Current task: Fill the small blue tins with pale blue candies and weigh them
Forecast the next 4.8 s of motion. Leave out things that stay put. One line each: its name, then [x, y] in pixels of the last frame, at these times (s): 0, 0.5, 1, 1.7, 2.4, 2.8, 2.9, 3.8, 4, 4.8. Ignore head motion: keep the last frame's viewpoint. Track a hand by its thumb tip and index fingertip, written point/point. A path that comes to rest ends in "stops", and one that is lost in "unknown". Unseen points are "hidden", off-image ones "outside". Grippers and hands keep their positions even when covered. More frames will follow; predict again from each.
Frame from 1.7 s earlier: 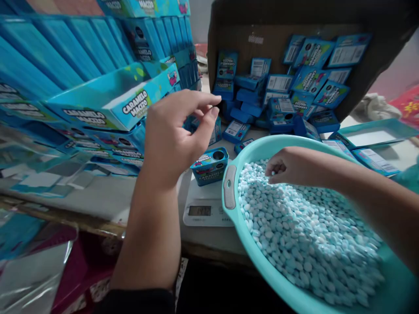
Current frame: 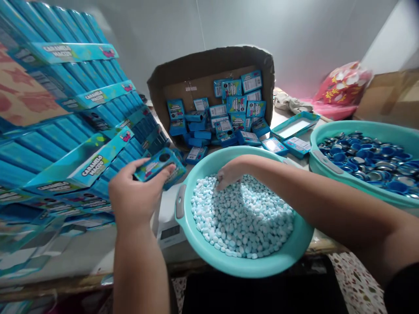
small blue candy tin: [160, 169] [206, 166] [205, 172] [210, 174] stops
handful of pale blue candies: hidden hidden [221, 162] [217, 149] [207, 165] hidden hidden hidden hidden hidden
left hand: [176, 162]/[156, 160] [215, 165]/[206, 156] [214, 172]/[213, 159] [219, 176]/[219, 162] [220, 175]/[217, 162] [220, 174]/[214, 162] [219, 174]/[213, 162] [218, 173]/[217, 162] [219, 176]/[216, 158] [214, 174]/[215, 154]
right hand: [214, 197]/[223, 186] [222, 220]/[224, 202] [210, 180]/[214, 175] [201, 139]/[215, 139] [192, 143]/[207, 160] [192, 162]/[209, 170] [189, 163]/[209, 170] [215, 173]/[219, 170] [214, 177]/[205, 166] [219, 162]/[223, 160]

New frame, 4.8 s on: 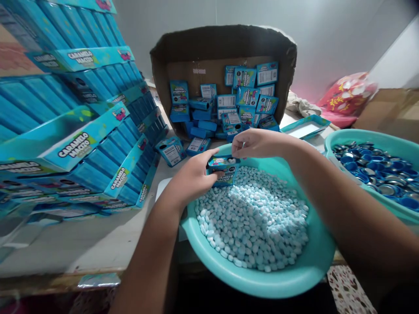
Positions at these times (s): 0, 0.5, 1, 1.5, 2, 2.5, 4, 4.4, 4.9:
small blue candy tin: [223, 170] [224, 172] [223, 171] [224, 171] [219, 162] [158, 171] [156, 179] [161, 172] [189, 149]
left hand: [224, 171]/[225, 149] [225, 175]/[230, 160] [223, 176]/[228, 162] [224, 176]/[229, 162] [220, 168]/[220, 149] [161, 173]/[160, 159] [145, 147]/[147, 144] [165, 175]/[163, 159] [198, 176]/[210, 173]
right hand: [230, 157]/[234, 156] [232, 171]/[228, 167] [230, 168]/[225, 164] [231, 171]/[227, 168] [235, 146]/[227, 141] [224, 189]/[216, 184] [217, 174]/[220, 175] [210, 167]/[214, 172] [214, 138]/[194, 154]

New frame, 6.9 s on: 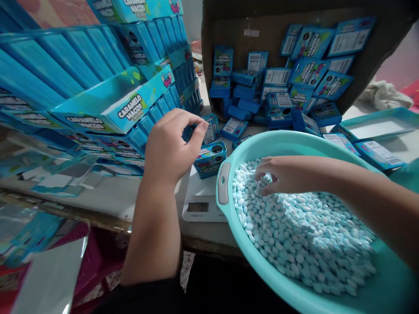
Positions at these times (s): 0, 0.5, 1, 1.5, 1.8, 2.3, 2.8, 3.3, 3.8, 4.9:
small blue candy tin: [210, 160] [210, 160] [210, 160] [210, 160] [210, 160] [211, 160] [219, 137] [234, 123] [245, 132] [242, 123]
left hand: [204, 123]/[208, 128] [202, 124]/[206, 125] [220, 137]/[211, 133] [217, 136]/[210, 135] [218, 136]/[212, 136] [219, 140]/[212, 140] [217, 145]/[221, 112] [232, 155]/[251, 147] [244, 157]/[254, 155] [240, 155]/[257, 156]
right hand: [261, 193]/[258, 183] [266, 192]/[266, 191] [267, 190]/[268, 191] [267, 191]/[268, 191] [267, 192]/[267, 191] [264, 193]/[267, 191] [254, 167]/[256, 171] [266, 120]/[253, 140] [261, 123]/[239, 146] [267, 114]/[233, 143]

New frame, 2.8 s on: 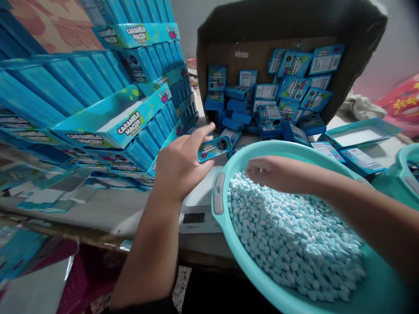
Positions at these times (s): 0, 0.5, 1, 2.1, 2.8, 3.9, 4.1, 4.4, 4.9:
small blue candy tin: [213, 149] [227, 137] [237, 145] [234, 137] [199, 169] [200, 173] [200, 173] [203, 154] [234, 145]
left hand: [212, 157]/[215, 126] [226, 166]/[243, 159] [237, 168]/[246, 166] [233, 166]/[249, 167] [205, 168]/[202, 137] [182, 137]/[189, 127] [201, 159]/[197, 133] [202, 162]/[203, 133] [227, 167]/[250, 162]
right hand: [248, 176]/[250, 180] [257, 133]/[245, 152] [252, 136]/[233, 157] [257, 128]/[227, 154] [240, 177]/[239, 178] [258, 204]/[253, 200] [256, 207]/[252, 199] [252, 202]/[249, 196] [248, 190]/[243, 183]

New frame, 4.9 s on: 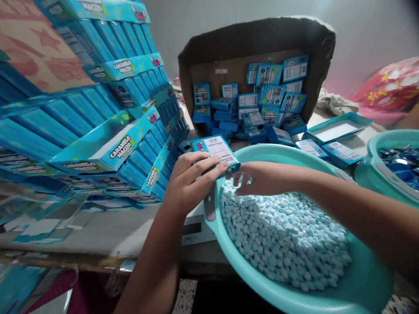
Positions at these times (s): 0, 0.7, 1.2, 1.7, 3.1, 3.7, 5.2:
small blue candy tin: [215, 155] [207, 160] [189, 183] [186, 186] [118, 97] [119, 77] [126, 99]
left hand: [215, 176]/[232, 169] [205, 169]/[206, 149] [197, 185]/[196, 161] [169, 152]/[167, 144] [146, 80]/[121, 83] [142, 75]/[132, 76] [197, 149]/[186, 139]
right hand: [236, 195]/[232, 188] [231, 180]/[224, 177] [243, 204]/[233, 194] [252, 210]/[246, 206] [247, 196]/[238, 188] [249, 196]/[241, 190] [244, 213]/[238, 201]

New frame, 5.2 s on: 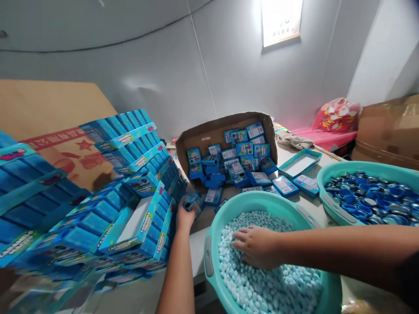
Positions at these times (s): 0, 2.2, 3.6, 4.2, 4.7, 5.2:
small blue candy tin: [192, 204] [237, 209] [239, 225] [237, 226] [238, 226] [235, 224]
handful of pale blue candies: hidden hidden [240, 198] [238, 210] [235, 216] [235, 222]
left hand: [195, 205]/[186, 198] [241, 213]/[238, 202] [243, 235]/[243, 217] [246, 235]/[240, 206] [245, 233]/[240, 205] [243, 232]/[243, 210]
right hand: [240, 261]/[234, 250] [235, 224]/[230, 243] [237, 183]/[233, 187] [234, 187]/[235, 197] [231, 191]/[237, 204] [229, 191]/[242, 207]

